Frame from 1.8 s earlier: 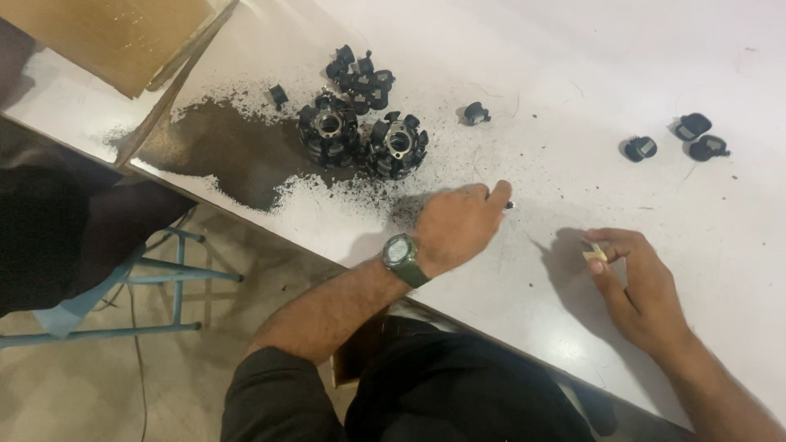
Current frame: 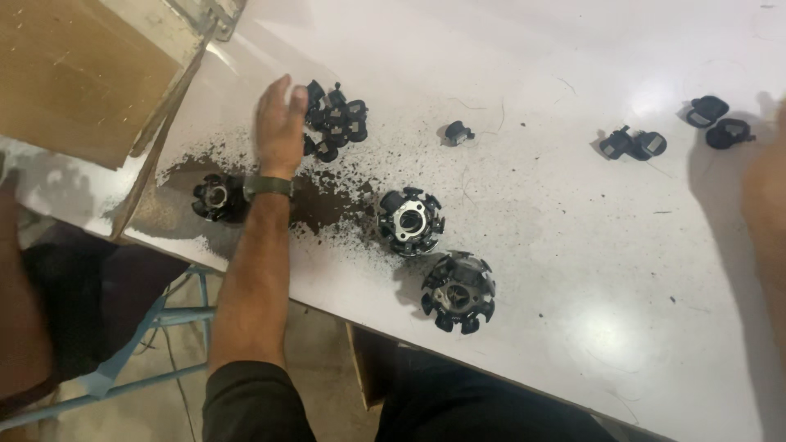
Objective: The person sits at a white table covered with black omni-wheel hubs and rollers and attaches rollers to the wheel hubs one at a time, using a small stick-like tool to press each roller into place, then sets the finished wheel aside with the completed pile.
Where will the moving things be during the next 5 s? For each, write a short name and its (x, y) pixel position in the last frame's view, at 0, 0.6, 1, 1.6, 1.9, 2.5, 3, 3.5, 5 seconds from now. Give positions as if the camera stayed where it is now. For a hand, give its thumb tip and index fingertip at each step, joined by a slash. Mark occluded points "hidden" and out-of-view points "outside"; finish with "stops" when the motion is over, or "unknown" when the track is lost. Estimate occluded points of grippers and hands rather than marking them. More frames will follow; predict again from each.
small blade tool with taped handle: hidden (597, 83) (626, 70) (608, 109) (550, 360) (672, 334) (633, 366) (595, 371) (613, 372)
pile of small black plastic parts: (334, 120) (535, 92) (579, 104) stops
black wheel hub with metal centre: (458, 293) (458, 293) (458, 293) (458, 293) (459, 267) (479, 318) (574, 348) (572, 350) (576, 355)
left hand: (307, 76)/(289, 60) (567, 96)/(557, 54) (533, 188)/(567, 72) (397, 249)/(364, 199) (505, 289)/(454, 226) (490, 353)/(503, 269) (564, 369)/(595, 347) (563, 351)/(568, 338) (565, 341)/(570, 315)

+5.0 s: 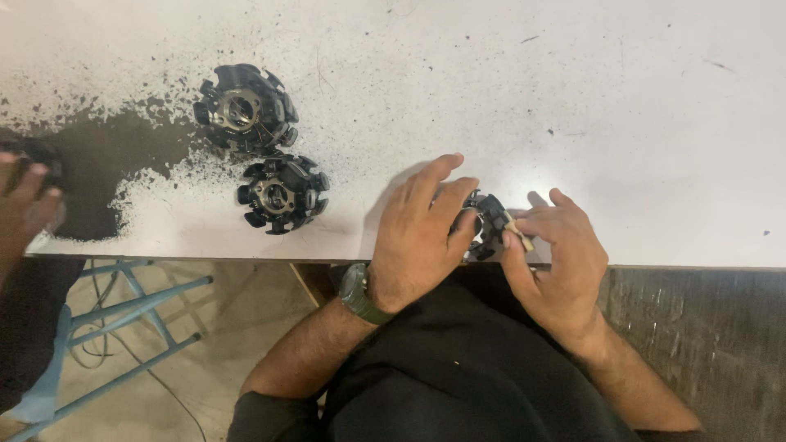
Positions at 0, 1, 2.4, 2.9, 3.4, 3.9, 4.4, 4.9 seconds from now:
small blade tool with taped handle: (517, 231) (499, 238) (610, 208) (487, 237) (489, 241) (488, 241) (490, 240) (505, 232)
black wheel hub with metal centre: (476, 226) (480, 230) (651, 163) stops
black wheel hub with metal centre: (281, 194) (281, 194) (456, 214) (462, 220) (460, 226) (459, 226) (462, 224) (451, 227)
left hand: (470, 216)/(468, 188) (460, 221)/(460, 206) (486, 241)/(450, 161) (457, 225)/(452, 210) (456, 230)/(452, 215) (463, 233)/(456, 222) (456, 227)/(451, 218) (436, 212)/(423, 185)
right hand: (506, 227)/(520, 218) (489, 236)/(498, 228) (607, 201)/(627, 198) (480, 237)/(489, 227) (481, 238)/(487, 228) (480, 238)/(487, 225) (484, 237)/(489, 229) (494, 231)/(506, 222)

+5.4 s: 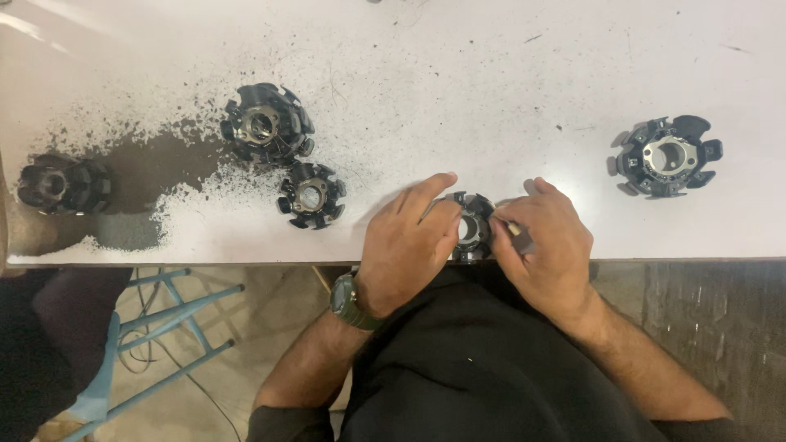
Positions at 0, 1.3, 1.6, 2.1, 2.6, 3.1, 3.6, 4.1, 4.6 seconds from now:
small blade tool with taped handle: (510, 227) (496, 242) (496, 246) (505, 222) (673, 161) (508, 223) (487, 230) stops
black wheel hub with metal centre: (467, 227) (464, 229) (465, 229) (484, 227) (638, 167) stops
black wheel hub with metal centre: (311, 196) (311, 196) (311, 196) (311, 196) (401, 205) (450, 221) (447, 222) (453, 218) (453, 216)
left hand: (455, 223)/(453, 211) (461, 227)/(457, 214) (457, 233)/(454, 213) (443, 260)/(437, 251) (432, 228)/(383, 154) (460, 230)/(447, 212) (449, 227)/(444, 215) (452, 220)/(446, 213) (449, 217)/(442, 214)
right hand: (495, 223)/(503, 211) (486, 237)/(495, 234) (487, 242)/(493, 236) (511, 230)/(514, 222) (667, 167)/(682, 168) (509, 232)/(522, 217) (481, 233)/(479, 219) stops

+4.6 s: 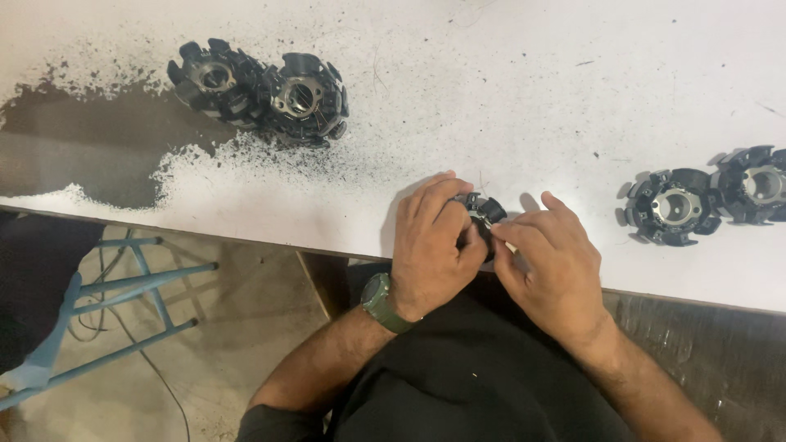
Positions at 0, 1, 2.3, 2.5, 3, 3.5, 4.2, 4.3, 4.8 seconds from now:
small blade tool with taped handle: (504, 241) (513, 226) (498, 245) (543, 235) (652, 210) (674, 191) (529, 271) stops
black wheel hub with metal centre: (476, 226) (474, 228) (482, 232) (483, 231) (622, 210) (648, 192) (660, 197) stops
black wheel hub with metal centre: (302, 97) (302, 97) (302, 97) (302, 97) (315, 89) (506, 249) stops
left hand: (469, 226)/(464, 221) (460, 221)/(466, 205) (462, 244)/(462, 228) (461, 243)/(464, 230) (361, 109)/(300, 11) (506, 289)/(557, 206) (495, 259)/(494, 240) (497, 258)/(498, 242) (498, 265)/(501, 252)
right hand: (501, 242)/(501, 231) (501, 228)/(510, 215) (491, 240)/(494, 232) (495, 236)/(496, 229) (642, 212)/(655, 215) (664, 196)/(680, 198) (521, 268)/(534, 263) stops

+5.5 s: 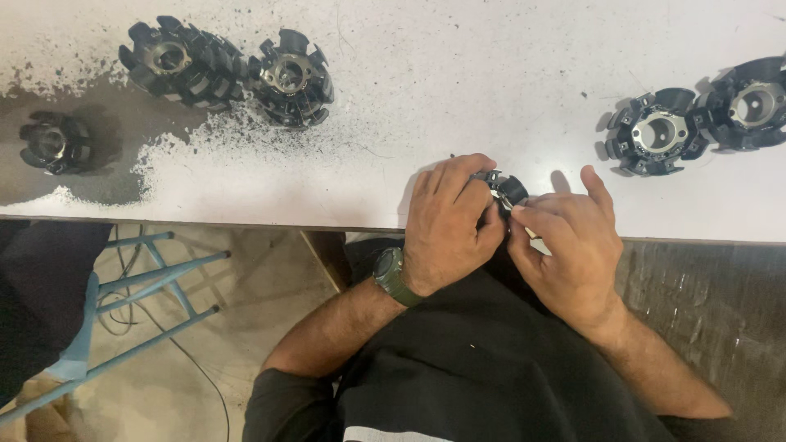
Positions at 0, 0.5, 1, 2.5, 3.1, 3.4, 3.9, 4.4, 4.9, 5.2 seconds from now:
small blade tool with taped handle: (524, 226) (534, 212) (530, 210) (514, 219) (593, 194) (664, 123) (643, 150) (532, 195) stops
black wheel hub with metal centre: (496, 204) (490, 203) (491, 207) (500, 206) (568, 192) (634, 131) (706, 65) stops
black wheel hub with metal centre: (290, 77) (290, 77) (290, 77) (290, 77) (290, 77) (290, 77) (465, 168) (495, 189) stops
left hand: (490, 208)/(486, 199) (486, 208)/(475, 182) (481, 201)/(480, 175) (477, 214)/(476, 198) (460, 212)/(460, 206) (340, 109)/(232, 41) (480, 212)/(455, 92) (494, 185)/(483, 180) (485, 207)/(495, 184) (495, 193)/(494, 175)
right hand: (517, 218)/(520, 212) (523, 207)/(536, 198) (514, 205)/(530, 194) (507, 217)/(516, 211) (585, 190)/(595, 184) (656, 130)/(671, 131) (640, 154)/(664, 150) (521, 199)/(530, 187) stops

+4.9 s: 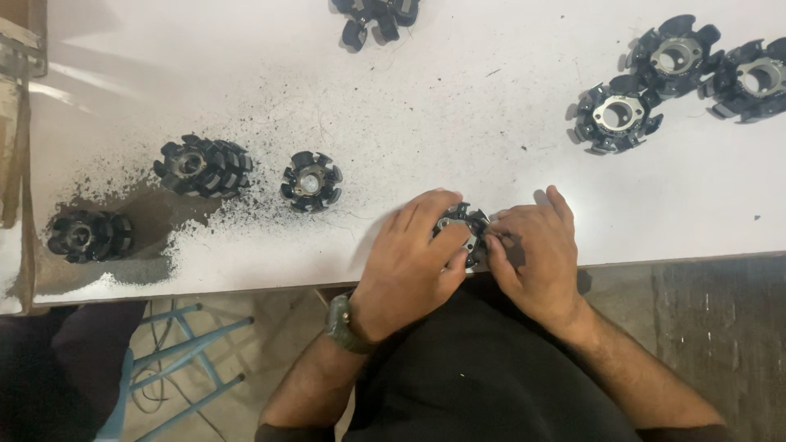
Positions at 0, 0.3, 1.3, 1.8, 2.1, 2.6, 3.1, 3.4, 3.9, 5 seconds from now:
small blade tool with taped handle: (499, 235) (500, 236) (497, 246) (499, 250) (498, 251) (503, 238) (504, 236) (502, 237) (498, 249) (607, 202)
black wheel hub with metal centre: (462, 237) (465, 236) (466, 238) (471, 233) (473, 234) (467, 236) (464, 240) (463, 239) (472, 241) (574, 201)
left hand: (456, 251)/(460, 231) (466, 238)/(462, 222) (468, 248)/(465, 237) (465, 238)/(458, 236) (467, 236)/(460, 235) (465, 241)/(453, 218) (459, 233)/(460, 213) (452, 233)/(454, 221) (461, 230)/(460, 216) (369, 190)/(293, 153)
right hand: (493, 238)/(496, 227) (496, 240)/(501, 229) (493, 249)/(495, 238) (495, 252)/(499, 241) (497, 250)/(494, 240) (499, 237)/(502, 225) (494, 237)/(496, 223) (490, 239)/(494, 225) (490, 252)/(492, 241) (592, 200)/(604, 193)

